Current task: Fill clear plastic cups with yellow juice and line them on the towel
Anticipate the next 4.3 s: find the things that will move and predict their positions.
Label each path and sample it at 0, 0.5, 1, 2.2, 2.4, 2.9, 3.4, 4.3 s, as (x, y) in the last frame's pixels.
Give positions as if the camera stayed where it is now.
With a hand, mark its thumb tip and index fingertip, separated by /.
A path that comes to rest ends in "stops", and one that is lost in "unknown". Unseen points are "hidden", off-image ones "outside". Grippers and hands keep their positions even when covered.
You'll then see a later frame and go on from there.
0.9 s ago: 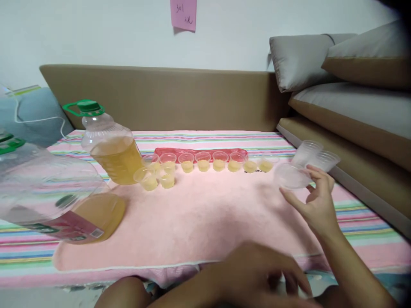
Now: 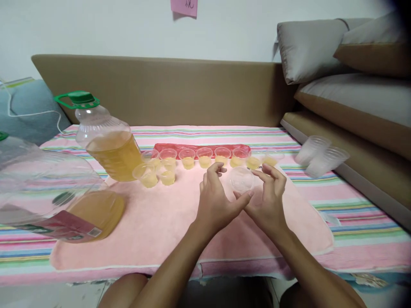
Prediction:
small stack of clear plastic cups: (241, 182) (239, 184) (237, 184) (266, 180) (268, 181) (269, 182) (277, 181) (333, 186)
left hand: (249, 193)/(223, 166) (248, 193)/(221, 167) (244, 191)/(220, 167) (208, 210)/(207, 183) (211, 214)/(212, 185) (216, 210)/(214, 182) (222, 212)/(213, 178) unknown
right hand: (242, 189)/(252, 172) (242, 190)/(249, 174) (245, 191)/(249, 174) (257, 180)/(273, 168) (258, 180)/(274, 167) (259, 180)/(276, 167) (265, 178)/(284, 166) (321, 178)/(355, 186)

